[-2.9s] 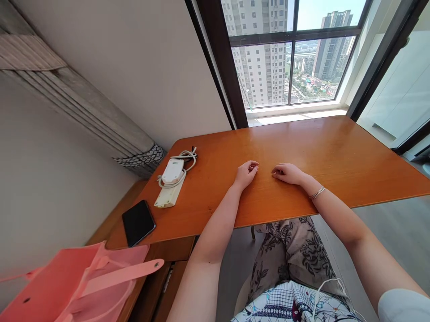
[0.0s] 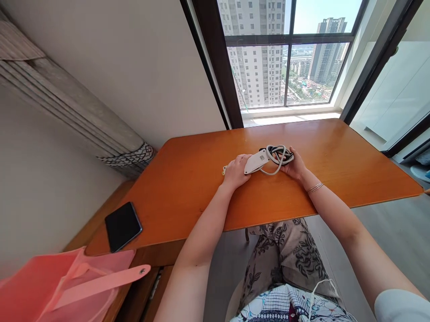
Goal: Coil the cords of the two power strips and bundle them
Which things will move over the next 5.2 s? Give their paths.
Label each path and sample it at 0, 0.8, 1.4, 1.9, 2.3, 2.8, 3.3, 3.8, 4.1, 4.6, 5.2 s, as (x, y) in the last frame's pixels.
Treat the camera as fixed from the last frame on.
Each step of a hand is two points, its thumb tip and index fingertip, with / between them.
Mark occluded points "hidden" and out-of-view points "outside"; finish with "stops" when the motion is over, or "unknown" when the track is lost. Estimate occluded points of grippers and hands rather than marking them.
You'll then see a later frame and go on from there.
white power strip with white cord: (255, 163) (242, 167) stops
cream power strip with black cord: (228, 169) (230, 165) (231, 164) (228, 163) (232, 160) stops
left hand: (247, 173)/(252, 156) (263, 163)/(262, 153) (274, 171)/(272, 165) (269, 169)/(271, 164) (268, 171)/(271, 164) (268, 170)/(268, 163) (268, 168)/(267, 165) stops
right hand: (288, 147)/(280, 151) (277, 155)/(273, 152) (277, 154)/(277, 159) (271, 162)/(270, 156) (269, 163)/(273, 159) (268, 164)/(273, 161) (269, 165)/(271, 160) (270, 169)/(273, 162) (272, 166)/(272, 162) (273, 164)/(273, 162) (275, 159)/(273, 161)

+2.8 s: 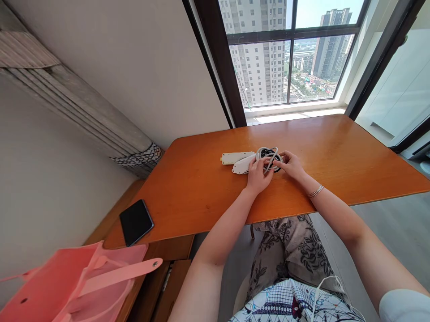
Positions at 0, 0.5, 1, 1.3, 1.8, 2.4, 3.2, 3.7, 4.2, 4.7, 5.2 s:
white power strip with white cord: (243, 165) (242, 165) (243, 166) (243, 165) (244, 165) (243, 166) (241, 167) (241, 167) (242, 168) (242, 172) (245, 174)
left hand: (272, 168)/(271, 160) (271, 166)/(271, 162) (272, 169)/(272, 164) (273, 171)/(273, 165) (272, 169)/(273, 163) (271, 168)/(272, 165) (263, 165)/(263, 157) (261, 168)/(265, 157) (262, 166)/(269, 165) (268, 168)/(271, 169) (273, 174)/(278, 177)
right hand: (271, 161)/(276, 159) (273, 162)/(274, 157) (273, 166)/(276, 160) (275, 164)/(276, 160) (277, 162)/(276, 159) (278, 157)/(276, 159) (284, 155)/(281, 152) (284, 155)/(282, 153) (278, 154)/(273, 159) (277, 158)/(270, 157) (278, 160)/(270, 157)

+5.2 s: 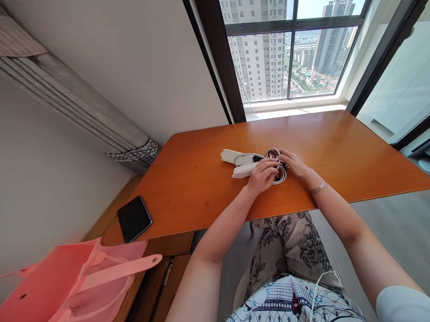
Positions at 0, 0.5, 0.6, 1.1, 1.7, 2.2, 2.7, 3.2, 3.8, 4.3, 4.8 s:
white power strip with white cord: (245, 171) (247, 171) (246, 171) (242, 171) (235, 169) (241, 170) (237, 171) (223, 171) (217, 172) (221, 169) (220, 170)
cream power strip with black cord: (237, 158) (238, 159) (237, 159) (236, 158) (230, 156) stops
left hand: (273, 171)/(278, 174) (279, 175)/(283, 178) (277, 171)/(281, 171) (264, 167)/(270, 157) (252, 161)/(255, 160) (279, 175)/(288, 173) (264, 166)/(268, 159) (244, 156)/(247, 156) (238, 157)/(241, 154) (272, 168)/(272, 172) (284, 180)/(281, 176)
right hand: (278, 156)/(270, 153) (277, 158)/(271, 156) (278, 157)/(271, 156) (281, 153)/(278, 148) (280, 156)/(276, 154) (291, 144)/(280, 144) (302, 143)/(304, 133) (320, 136)/(326, 131) (312, 131)/(310, 137) (310, 129)/(303, 138) (304, 134)/(290, 140)

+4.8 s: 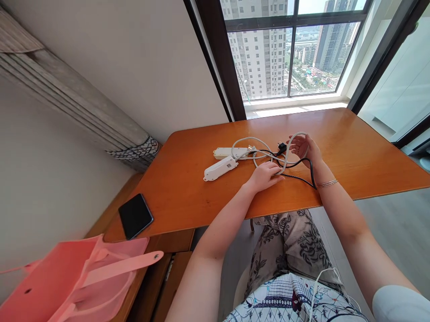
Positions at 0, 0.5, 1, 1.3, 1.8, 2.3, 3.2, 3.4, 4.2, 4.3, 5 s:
left hand: (284, 178)/(281, 174) (274, 166)/(272, 170) (269, 163)/(267, 163) (272, 167)/(271, 165) (275, 168)/(273, 170) (267, 164)/(272, 166) (291, 187)/(295, 173) (290, 184)/(293, 164) (282, 170)/(272, 157) (281, 168)/(272, 160) (275, 159)/(275, 164)
right hand: (305, 132)/(290, 137) (304, 137)/(291, 148) (279, 155)/(277, 156) (279, 157)/(283, 161) (276, 173)/(273, 169) (288, 140)/(288, 150) (279, 160)/(271, 158) (283, 148)/(278, 151) (285, 148)/(288, 150) (287, 145)/(287, 145) (282, 145)/(278, 145)

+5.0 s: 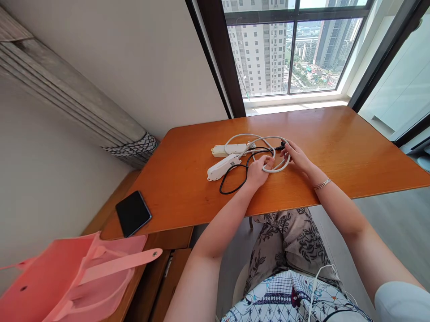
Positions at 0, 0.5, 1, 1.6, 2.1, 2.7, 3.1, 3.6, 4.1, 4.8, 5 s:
white power strip with white cord: (223, 167) (220, 166) (212, 167) (211, 168) (215, 167) stops
cream power strip with black cord: (228, 150) (228, 150) (240, 150) (245, 152) (249, 152) (268, 143) (271, 143) (265, 151) (261, 145) (267, 173) (263, 181)
left hand: (274, 157)/(274, 161) (245, 151)/(261, 149) (200, 148)/(225, 141) (206, 146)/(215, 141) (234, 140)/(248, 148) (250, 151)/(248, 148) (257, 154)/(256, 152) (272, 158)/(269, 143) (267, 148)/(263, 138) (265, 149)/(276, 151) (261, 147)/(272, 149)
right hand: (282, 143)/(278, 142) (278, 158)/(272, 151) (270, 161)/(268, 162) (300, 134)/(292, 138) (295, 134)/(289, 136) (332, 128)/(319, 117) (309, 136)/(311, 125) (300, 148)/(303, 144) (303, 138)/(304, 132) (286, 141)/(286, 141) (280, 147)/(280, 146)

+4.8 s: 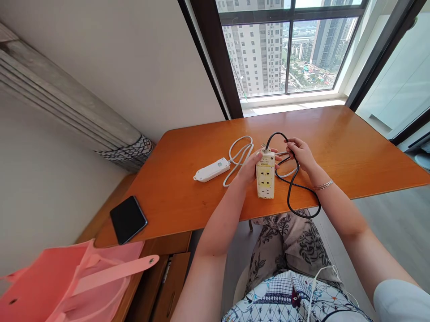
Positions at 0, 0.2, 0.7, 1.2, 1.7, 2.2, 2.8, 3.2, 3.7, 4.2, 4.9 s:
cream power strip with black cord: (265, 175) (261, 183) (261, 182) (258, 184) (264, 191) (266, 192) (267, 192) (267, 191) (267, 192) (267, 191) (264, 194)
left hand: (263, 151)/(274, 153) (259, 149)/(270, 151) (259, 153)/(264, 135) (249, 144)/(257, 139) (265, 159)/(265, 147) (266, 163)/(269, 145) (266, 164)/(266, 151) (265, 161)/(263, 150) (270, 163)/(270, 146) (263, 146)/(264, 150) (264, 155)/(264, 151)
right hand: (284, 142)/(284, 142) (278, 148)/(278, 147) (274, 154)/(273, 138) (280, 159)/(269, 151) (275, 150)/(275, 148) (269, 162)/(266, 156) (271, 158)/(274, 160) (275, 163)/(274, 154) (269, 159)/(271, 156) (270, 163)/(274, 164) unknown

